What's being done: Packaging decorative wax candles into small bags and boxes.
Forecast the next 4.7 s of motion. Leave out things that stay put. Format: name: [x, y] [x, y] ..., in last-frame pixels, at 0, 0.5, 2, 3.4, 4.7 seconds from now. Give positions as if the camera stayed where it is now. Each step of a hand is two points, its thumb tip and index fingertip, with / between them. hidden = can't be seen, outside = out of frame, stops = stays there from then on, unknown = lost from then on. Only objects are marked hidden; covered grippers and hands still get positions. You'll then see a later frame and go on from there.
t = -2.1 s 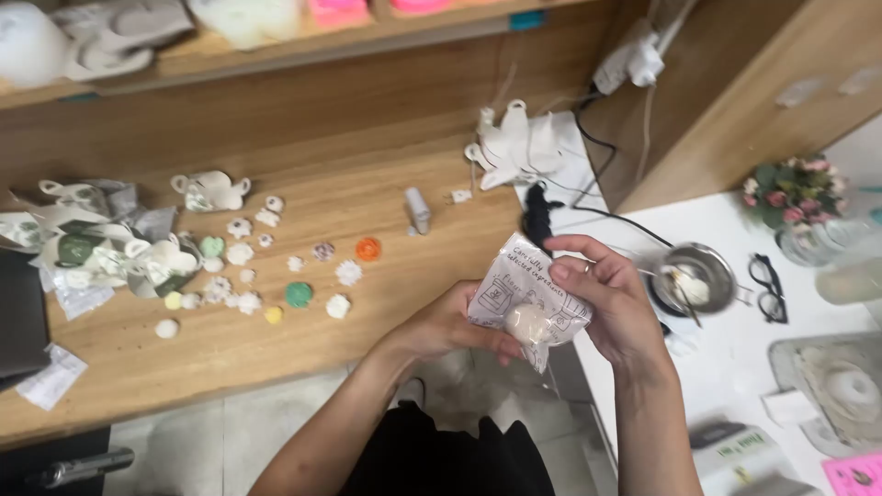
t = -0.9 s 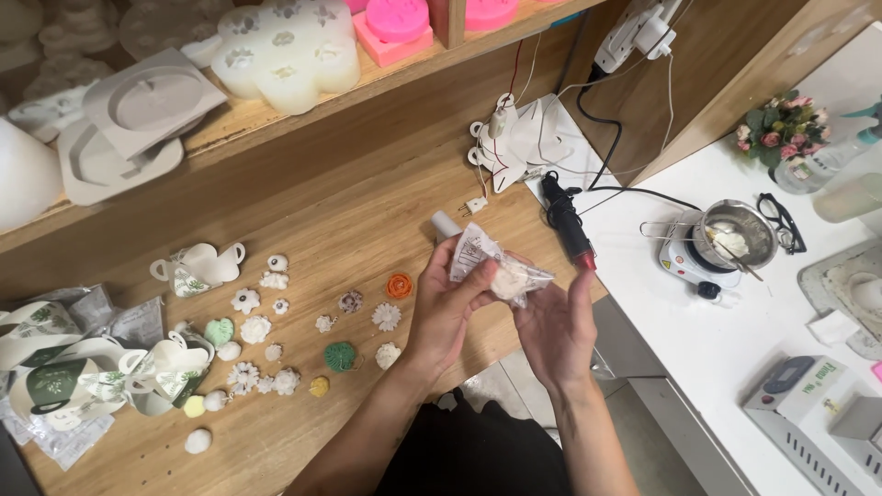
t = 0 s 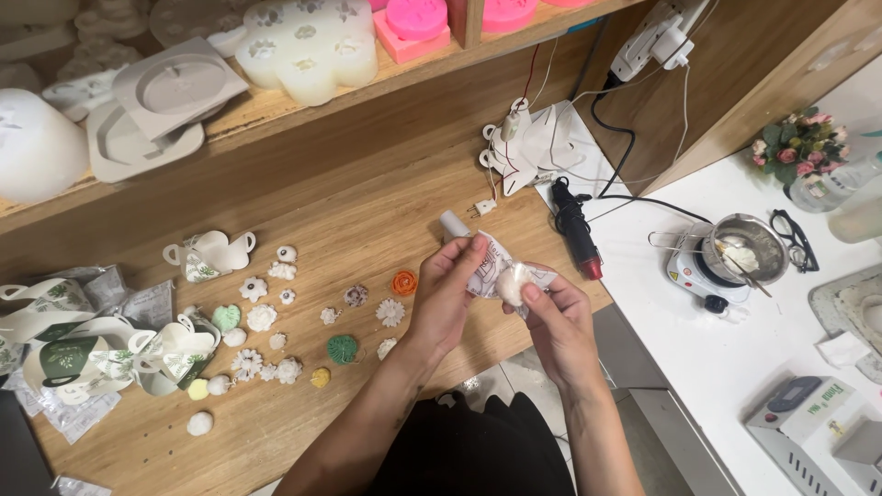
white candle in printed clear bag: [504, 274] [497, 285] [394, 335] [488, 334] [515, 296]
green and white folding gift box: [174, 354] [174, 354] [174, 354] [498, 314] [519, 310]
left hand: [477, 241]/[493, 245] [478, 256]/[483, 244] [211, 388]/[200, 385] [504, 357]/[506, 341] [512, 312]/[493, 286]
right hand: [531, 287]/[516, 272] [515, 293]/[501, 279] [397, 335]/[397, 302] [501, 324]/[489, 321] [546, 317]/[551, 304]

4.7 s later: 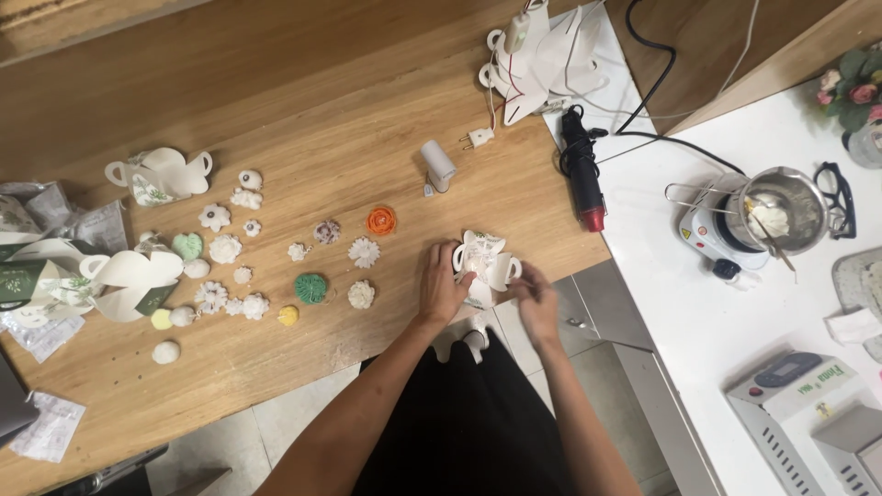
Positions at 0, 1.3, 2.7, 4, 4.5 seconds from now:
left hand: [474, 275]/[456, 243] [475, 271]/[483, 258] [468, 264]/[469, 257] [468, 264]/[474, 252] [471, 266]/[477, 262]
right hand: [514, 281]/[523, 266] [490, 268]/[489, 260] [492, 268]/[489, 257] [487, 265]/[489, 264] [486, 262]/[482, 252]

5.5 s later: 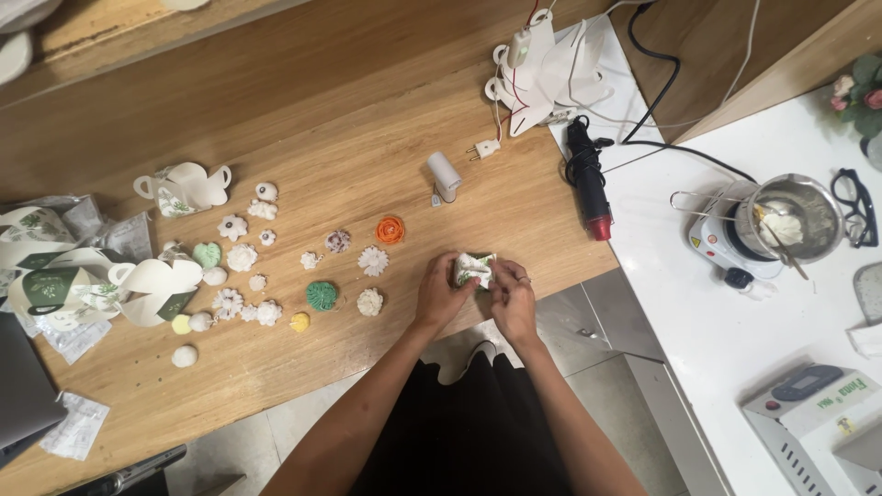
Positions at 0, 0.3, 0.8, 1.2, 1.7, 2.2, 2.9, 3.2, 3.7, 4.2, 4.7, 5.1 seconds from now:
green and white folding gift box: [474, 270] [471, 266] [366, 163] [374, 161] stops
round white wax candle: [214, 276] [214, 276] [214, 276] [214, 276] [214, 276] [214, 276] [247, 297] [261, 306] [285, 322] [333, 333] [278, 329] [277, 326]
small printed clear bag: hidden hidden hidden hidden hidden hidden hidden hidden hidden [36, 320] [113, 366] [178, 307]
left hand: [478, 279]/[456, 254] [481, 281]/[443, 254] [367, 171]/[352, 147] [343, 188]/[309, 160] [156, 375]/[154, 368] [52, 379]/[57, 366] [172, 305]/[173, 288] [185, 306]/[178, 285] [71, 376]/[61, 365] [44, 351]/[33, 354] [19, 401]/[46, 366] [89, 379]/[116, 358]
right hand: [495, 286]/[490, 260] [515, 298]/[517, 279] [567, 342]/[564, 335] [545, 347]/[545, 327] [472, 336]/[468, 322] [377, 380]/[380, 365] [340, 406]/[349, 391] [325, 396]/[333, 381] [150, 365]/[146, 349] [216, 359]/[213, 352] [96, 366]/[103, 364] [169, 312]/[173, 315]

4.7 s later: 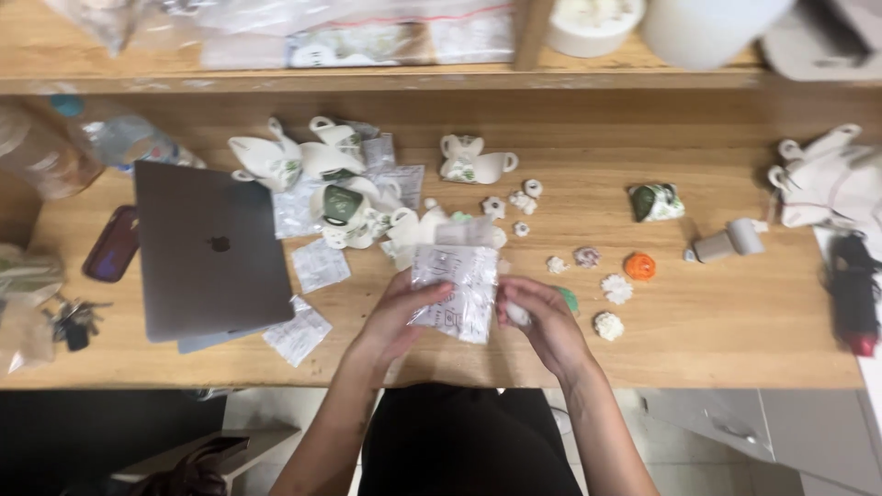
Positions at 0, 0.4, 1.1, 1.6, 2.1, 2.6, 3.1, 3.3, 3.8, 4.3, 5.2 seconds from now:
round white wax candle: [518, 313] [512, 309] [503, 304] [516, 312] [527, 305] [597, 303] [578, 299] [579, 294] [574, 296] stops
small printed clear bag: hidden hidden hidden [215, 183] [481, 271] [540, 269] [554, 272] [550, 271] [569, 277] [587, 282] [616, 280]
small printed clear bag: [455, 291] [520, 262] [341, 221] [281, 214] stops
left hand: [446, 292]/[451, 270] [509, 298]/[512, 288] [311, 218]/[308, 224] [229, 181]/[224, 187] [475, 260]/[484, 252] [541, 255]/[545, 251] [561, 258]/[564, 262] [551, 258]/[557, 264] [560, 260]/[573, 263] [563, 251]/[598, 258] [593, 234]/[633, 254]
right hand: [515, 289]/[500, 289] [564, 267]/[549, 270] [480, 278]/[470, 276] [491, 282]/[482, 284] [524, 273]/[509, 265] [642, 292]/[622, 274] [615, 307]/[630, 282] [629, 307]/[631, 278] [625, 301]/[632, 287] [709, 299]/[653, 271] [682, 362]/[640, 290]

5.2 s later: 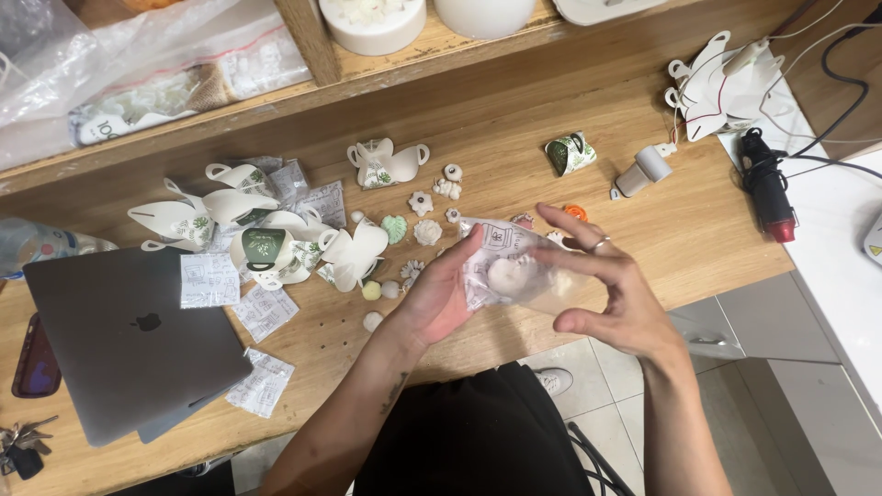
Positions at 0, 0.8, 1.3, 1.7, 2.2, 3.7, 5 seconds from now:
round white wax candle: [507, 276] [508, 269] [527, 262] [520, 260] [521, 277] [554, 282] [549, 290]
small printed clear bag: [507, 265] [526, 257] [541, 246] [528, 243] [535, 248] [539, 264] [543, 256]
left hand: [476, 227]/[524, 232] [488, 208]/[553, 210] [522, 258]/[541, 238] [513, 260]/[519, 227] [516, 260]/[526, 246] [505, 238]/[507, 234] [514, 220]/[526, 210]
right hand: [570, 331]/[531, 268] [542, 300]/[536, 269] [569, 286]/[567, 270] [563, 284]/[563, 267] [537, 290]/[538, 259] [585, 255]/[597, 237] [594, 253]/[599, 227]

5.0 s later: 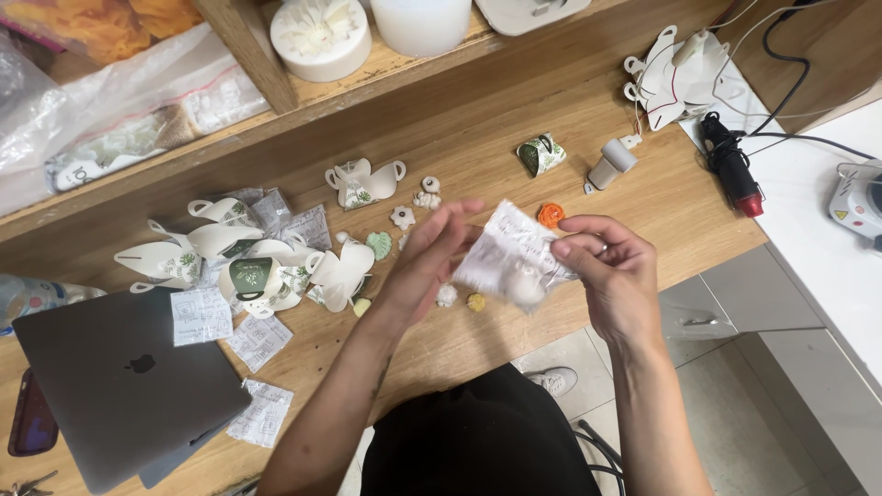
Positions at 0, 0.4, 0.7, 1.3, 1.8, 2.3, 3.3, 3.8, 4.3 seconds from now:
green and white folding gift box: [339, 276] [339, 276] [339, 276] [339, 276] [339, 276] [339, 276] [339, 276] [330, 283] [501, 226]
round white wax candle: [522, 288] [505, 284] [497, 282] [480, 276] hidden hidden hidden hidden hidden
small printed clear bag: [513, 256] [503, 258] [494, 258] [475, 257] [505, 264] [504, 270] [486, 307] [545, 320] [662, 336]
left hand: [474, 225]/[490, 214] [501, 290]/[511, 258] [500, 284]/[514, 247] [479, 251]/[488, 252] [492, 285]/[470, 222] [504, 300]/[503, 256] [494, 317]/[506, 289] [331, 296]/[298, 287] [451, 254]/[447, 219]
right hand: [560, 248]/[562, 222] [555, 249]/[549, 233] [553, 245]/[511, 237] [518, 275]/[528, 223] [527, 262]/[521, 253] [524, 276]/[518, 282] [506, 301]/[487, 291] [569, 322]/[560, 316] [692, 348]/[682, 339]

